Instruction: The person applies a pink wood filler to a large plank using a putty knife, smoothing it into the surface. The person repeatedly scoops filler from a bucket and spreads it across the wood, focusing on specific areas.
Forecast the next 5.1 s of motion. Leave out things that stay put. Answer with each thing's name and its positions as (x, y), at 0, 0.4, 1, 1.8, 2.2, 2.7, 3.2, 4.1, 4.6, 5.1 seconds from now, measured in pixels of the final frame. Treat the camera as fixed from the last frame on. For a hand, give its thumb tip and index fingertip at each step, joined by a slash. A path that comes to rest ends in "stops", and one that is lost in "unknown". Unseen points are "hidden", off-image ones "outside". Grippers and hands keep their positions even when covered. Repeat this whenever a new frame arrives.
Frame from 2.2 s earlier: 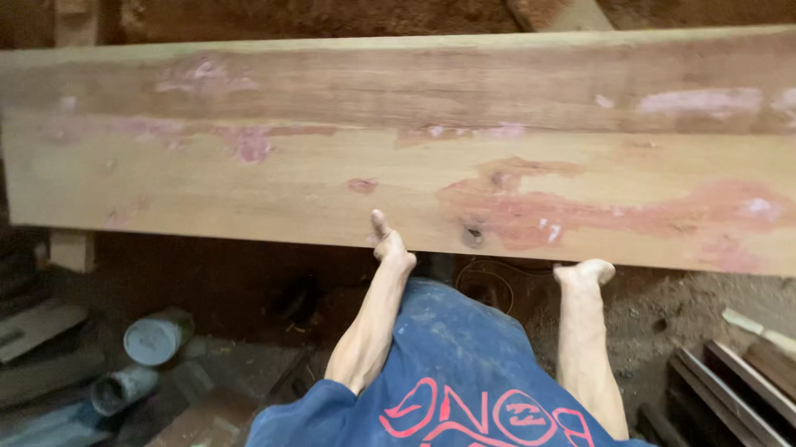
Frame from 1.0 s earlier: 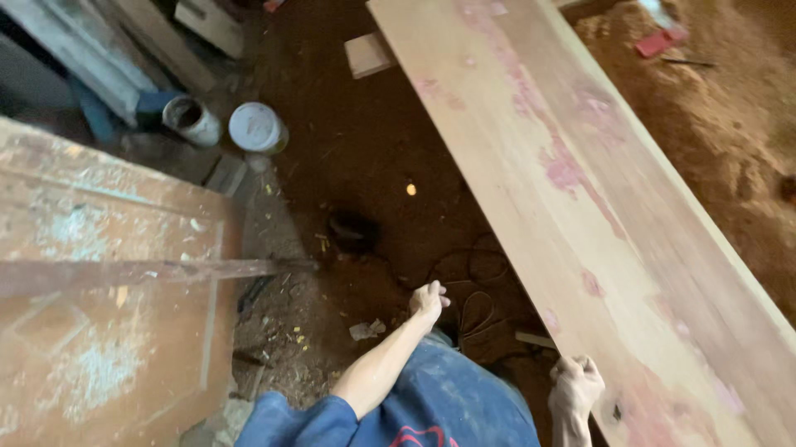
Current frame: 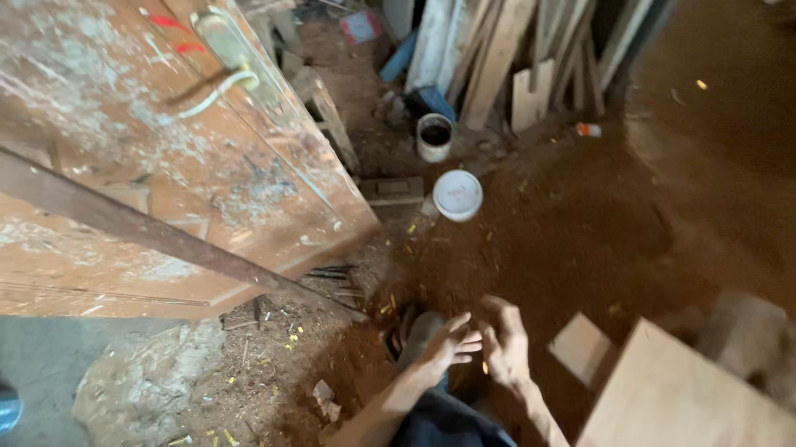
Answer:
broken wood scrap palette with pink filler: hidden hidden (202, 41) (272, 5) (383, 98) (397, 278) (431, 395) outside outside outside
small pink-stained putty knife: hidden hidden hidden (291, 9) (400, 99) (367, 254) (388, 384) outside outside outside
left hand: (465, 322)/(473, 323) (441, 218)/(448, 219) (387, 162)/(381, 162) (365, 114)/(361, 118) (422, 130)/(426, 134) (413, 252)/(406, 260) (417, 353)/(419, 370) outside outside outside
right hand: (486, 325)/(491, 304) (449, 203)/(453, 184) (319, 85)/(314, 92) (313, 40)/(314, 39) (436, 113)/(435, 116) (370, 226)/(363, 223) (385, 369)/(383, 377) outside outside outside

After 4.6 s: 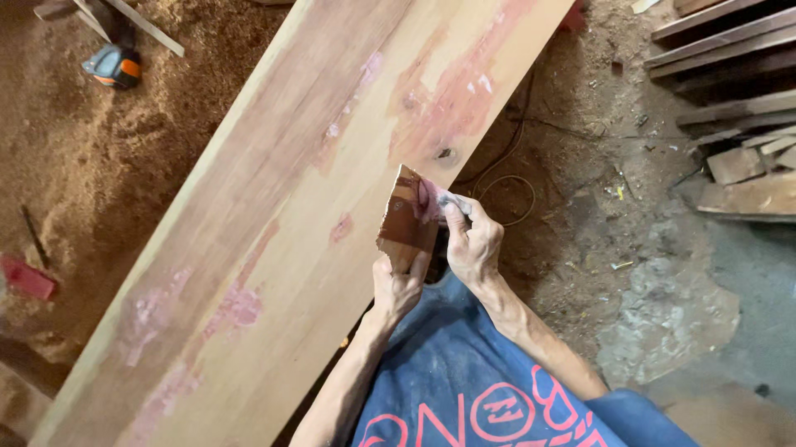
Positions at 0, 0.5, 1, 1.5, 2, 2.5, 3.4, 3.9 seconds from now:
broken wood scrap palette with pink filler: (408, 216) (364, 182) (351, 186) (352, 181) (364, 175) (364, 176) (350, 172) (349, 180)
small pink-stained putty knife: (439, 201) (460, 148) (450, 154) (450, 155) (447, 152) (418, 173) (449, 172) (448, 156)
left hand: (425, 253)/(422, 246) (394, 217)/(377, 208) (380, 220)/(375, 216) (380, 220)/(373, 212) (387, 216)/(382, 208) (385, 216)/(390, 214) (375, 209)/(370, 202) (375, 215)/(366, 205)
right hand: (452, 203)/(449, 196) (477, 161)/(475, 147) (461, 175)/(456, 163) (462, 176)/(452, 163) (451, 171)/(446, 158) (424, 169)/(423, 165) (459, 185)/(449, 172) (458, 174)/(448, 159)

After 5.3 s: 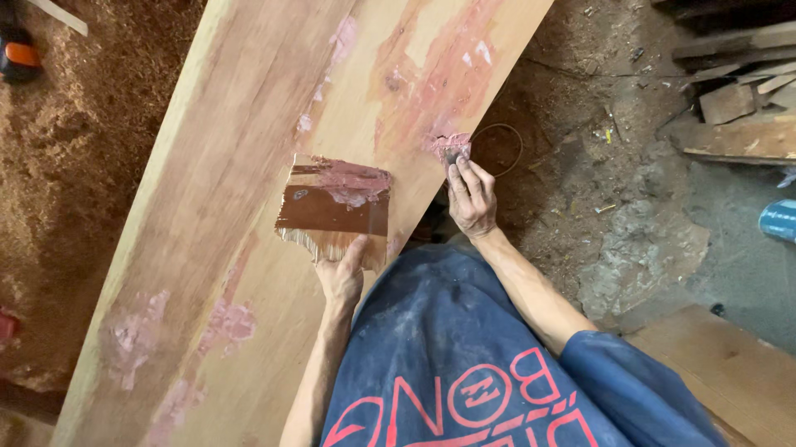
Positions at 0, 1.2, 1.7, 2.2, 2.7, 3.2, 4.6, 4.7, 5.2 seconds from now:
broken wood scrap palette with pink filler: (336, 209) (322, 202) (364, 260) (373, 265) (363, 251) (377, 236) (361, 379) (369, 415) outside
small pink-stained putty knife: (454, 149) (450, 170) (446, 145) (463, 145) (443, 183) (405, 205) (351, 309) (334, 351) outside
left hand: (362, 239)/(350, 229) (361, 228)/(351, 218) (406, 264)/(382, 260) (412, 267)/(384, 263) (401, 263)/(377, 254) (413, 259)/(407, 252) (378, 372)/(400, 359) (381, 411)/(378, 400) outside/(464, 438)
right hand: (454, 179)/(454, 166) (462, 190)/(450, 178) (477, 145)/(453, 148) (487, 140)/(464, 141) (459, 190)/(446, 184) (406, 206)/(402, 196) (350, 305)/(347, 300) (332, 352)/(329, 346) outside

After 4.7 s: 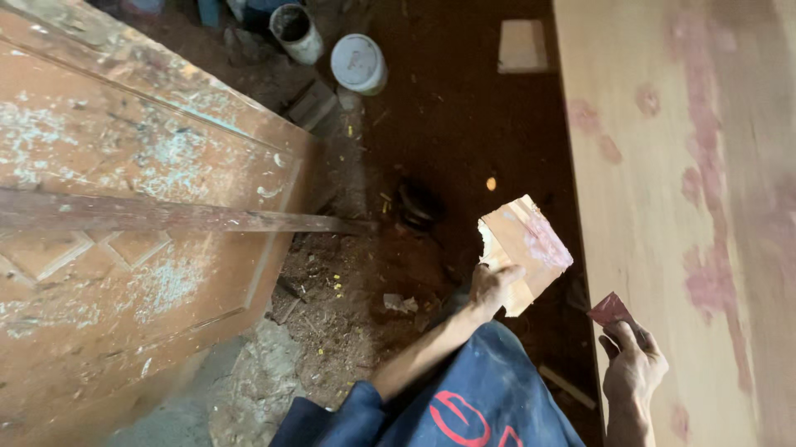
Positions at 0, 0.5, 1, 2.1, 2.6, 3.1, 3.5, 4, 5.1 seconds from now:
broken wood scrap palette with pink filler: (524, 252) (375, 204) (339, 119) (349, 55) (381, 7) outside outside (663, 30) outside
small pink-stained putty knife: (612, 314) (451, 167) (383, 57) (388, 63) (408, 19) outside (698, 62) (713, 152) (768, 135)
white bucket of pink filler: (361, 66) (361, 66) (361, 66) (369, 59) (390, 16) outside (664, 11) (701, 94) (701, 94)
white bucket lid with pink smears: (357, 61) (357, 61) (357, 61) (368, 64) (390, 17) outside (667, 7) (702, 88) (732, 71)
left hand: (519, 268)/(524, 271) (380, 213)/(373, 229) (328, 117)/(331, 129) (330, 48)/(335, 58) (358, 0)/(361, 12) outside outside outside/(648, 10) (681, 33)/(679, 31)
right hand: (620, 320)/(619, 314) (460, 166)/(458, 165) (389, 47)/(389, 53) (393, 60)/(390, 62) (415, 20)/(410, 25) outside (697, 79)/(690, 81) (713, 168)/(703, 167) (762, 151)/(756, 150)

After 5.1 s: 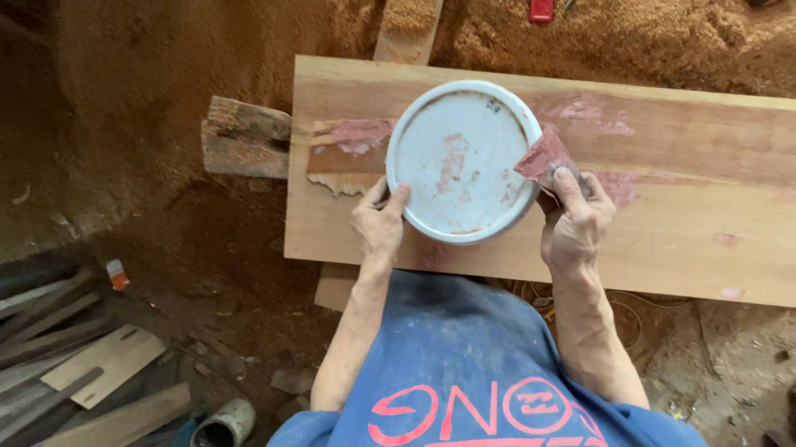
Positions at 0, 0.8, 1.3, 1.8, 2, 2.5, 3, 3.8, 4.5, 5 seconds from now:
small pink-stained putty knife: (547, 160) (502, 153) (452, 175) (444, 191) (445, 195) (450, 180) (583, 208) (654, 285) (596, 323) (529, 391)
white bucket lid with pink smears: (463, 160) (391, 131) (375, 165) (377, 177) (375, 177) (367, 206) (454, 162) (559, 186) hidden hidden
left hand: (405, 184)/(393, 172) (381, 193)/(383, 205) (390, 206)/(398, 202) (398, 219)/(404, 215) (401, 220)/(401, 212) (401, 222)/(399, 214) (386, 190)/(376, 182) (581, 230)/(586, 221) (622, 283)/(631, 280) (575, 351)/(581, 345)
right hand: (565, 173)/(560, 173) (505, 147)/(501, 152) (464, 181)/(459, 178) (458, 194)/(456, 192) (458, 200)/(455, 198) (464, 181)/(460, 185) (586, 228)/(584, 220) (638, 295)/(661, 290) (578, 330)/(584, 329) (521, 397)/(522, 389)

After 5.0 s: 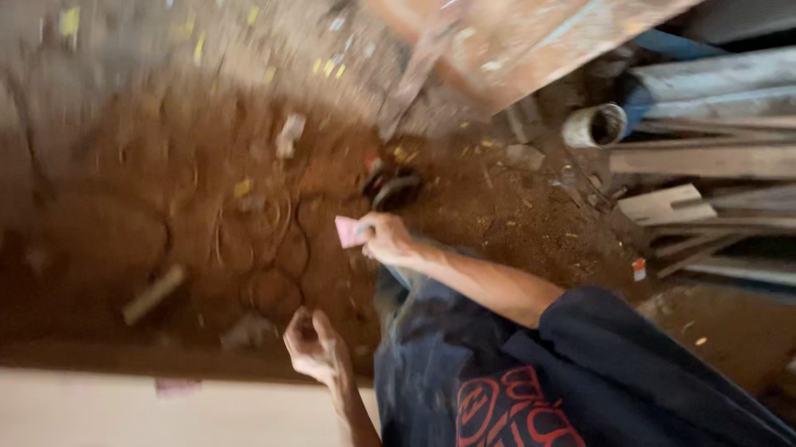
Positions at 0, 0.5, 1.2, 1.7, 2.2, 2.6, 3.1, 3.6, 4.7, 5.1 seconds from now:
small pink-stained putty knife: (352, 231) (482, 160) (648, 167) (760, 18) outside outside hidden hidden (740, 62) (632, 198)
left hand: (315, 314)/(304, 313) (442, 197)/(428, 185) (634, 149)/(619, 145) outside outside outside outside outside (680, 44)/(659, 46) (610, 204)/(586, 212)
right hand: (363, 228)/(358, 233) (491, 167)/(486, 166) (659, 176)/(647, 181) (775, 31)/(765, 32) outside outside outside outside (760, 18)/(746, 35) (645, 172)/(629, 184)

